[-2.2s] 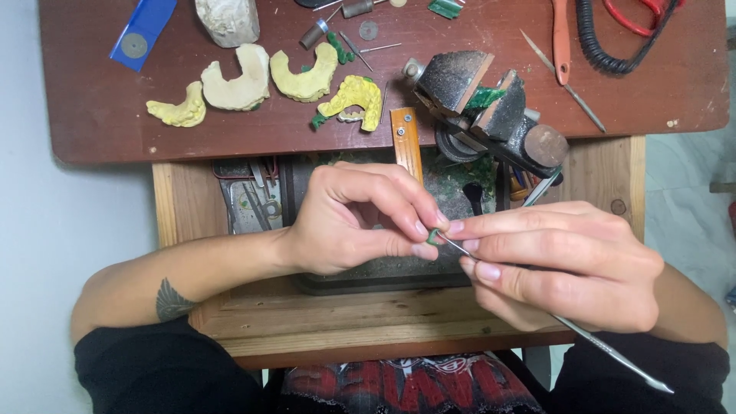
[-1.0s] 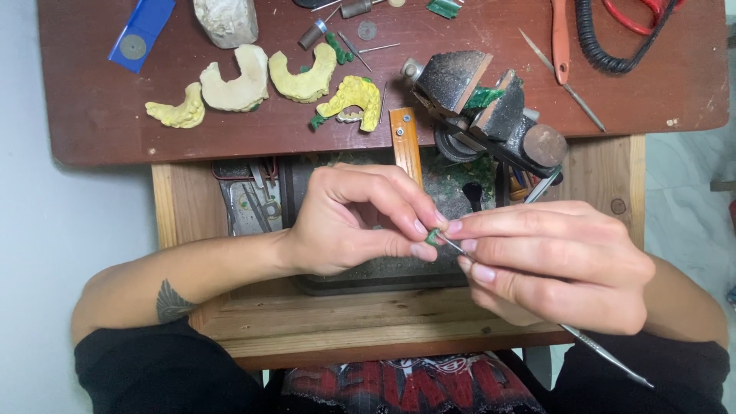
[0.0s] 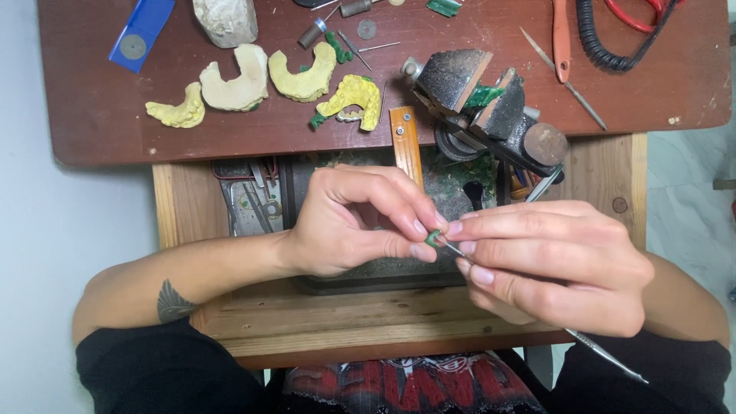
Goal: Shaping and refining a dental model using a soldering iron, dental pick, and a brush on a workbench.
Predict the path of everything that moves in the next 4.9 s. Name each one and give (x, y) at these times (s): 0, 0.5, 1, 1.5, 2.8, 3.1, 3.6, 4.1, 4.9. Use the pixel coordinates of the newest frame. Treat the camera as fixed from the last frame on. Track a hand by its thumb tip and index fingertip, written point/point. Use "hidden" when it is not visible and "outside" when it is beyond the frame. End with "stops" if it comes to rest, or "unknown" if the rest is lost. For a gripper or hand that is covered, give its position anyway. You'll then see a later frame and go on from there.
metal dental pick: (544, 312) (546, 308) (550, 309) (550, 312) (590, 290) (588, 289) (546, 286) (623, 248) (643, 237)
small green wax tooth cap: (434, 238) (434, 228) (434, 229) (435, 231) (434, 244) (437, 240) (440, 264) (499, 241) (510, 210)
bright yellow dental model: (354, 98) (354, 98) (354, 98) (354, 98) (354, 98) (354, 98) (354, 98) (354, 98) (375, 87)
left hand: (428, 262)/(419, 235) (429, 249)/(420, 219) (429, 250)/(419, 227) (427, 249)/(419, 225) (420, 242)/(436, 231) (422, 248)/(434, 232) (431, 277)/(426, 251) (370, 130)/(354, 71) (401, 133)/(366, 67)
right hand: (461, 277)/(478, 273) (464, 260)/(481, 265) (466, 262)/(483, 266) (469, 271)/(488, 273) (477, 255)/(508, 256) (476, 254)/(510, 247) (455, 273)/(521, 277) (489, 256)/(603, 251) (505, 233)/(620, 242)

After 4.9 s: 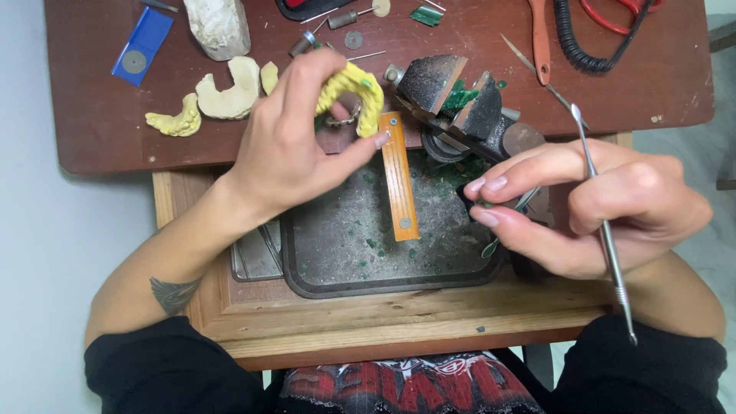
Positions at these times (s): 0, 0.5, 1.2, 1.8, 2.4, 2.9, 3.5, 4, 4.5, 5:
metal dental pick: (604, 224) (532, 270) (523, 253) (537, 264) (544, 260) (558, 248) (564, 243) (564, 244) (569, 244) (569, 234)
small green wax tooth cap: (483, 204) (435, 227) (431, 211) (440, 223) (436, 231) (434, 236) (431, 232) stops
bright yellow dental model: (354, 92) (409, 198) (395, 201) (410, 220) (414, 217) (414, 216) (416, 207) stops
left hand: (383, 135)/(346, 74) (394, 207)/(405, 194) (402, 205)/(407, 172) (400, 242)/(412, 213) (408, 252)/(416, 225) (407, 252)/(416, 231) (414, 250)/(404, 229) (420, 245)/(411, 223) (423, 252)/(414, 229) (419, 257)/(415, 221)
right hand: (480, 226)/(584, 230) (434, 244)/(510, 265) (433, 234)/(507, 251) (449, 247)/(524, 263) (454, 243)/(527, 260) (443, 241)/(531, 250) (445, 237)/(536, 246) (445, 233)/(540, 222) (443, 234)/(543, 216) (442, 232)/(527, 205)

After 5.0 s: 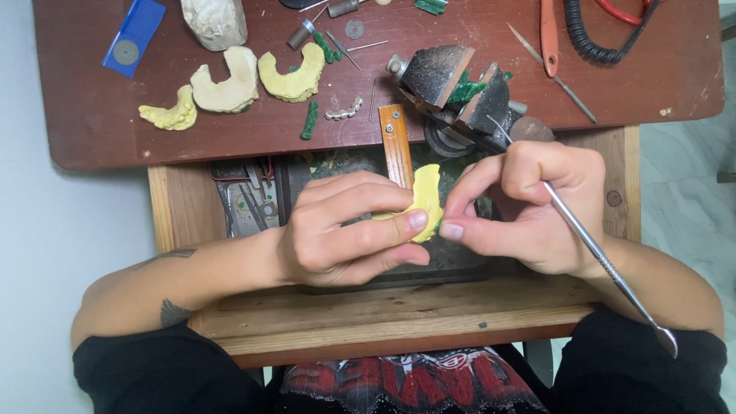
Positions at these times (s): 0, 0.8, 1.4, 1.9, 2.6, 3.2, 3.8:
metal dental pick: (582, 233) (575, 247) (582, 241) (580, 237) (579, 249) (584, 264) (571, 259)
small green wax tooth cap: (439, 228) (431, 226) (432, 232) (431, 230) (428, 233) (431, 243) (431, 244)
bright yellow dental model: (419, 207) (406, 211) (402, 220) (402, 218) (404, 225) (413, 231) (404, 221)
left hand: (425, 257)/(421, 220) (418, 240)/(381, 170) (421, 245)/(419, 186) (421, 243)/(421, 182) (414, 253)/(409, 206) (410, 256)/(420, 150) (407, 247)/(395, 200)
right hand: (448, 230)/(538, 204) (445, 236)/(553, 228) (446, 235)/(543, 210) (445, 232)/(540, 209) (448, 250)/(554, 233) (455, 262)/(556, 249) (444, 251)/(546, 233)

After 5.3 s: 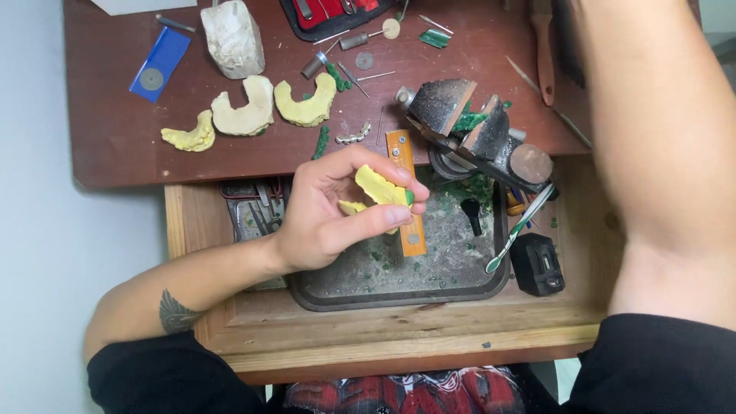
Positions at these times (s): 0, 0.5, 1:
left hand: (406, 215)/(407, 184) (409, 209)/(418, 165) (409, 227)/(414, 177)

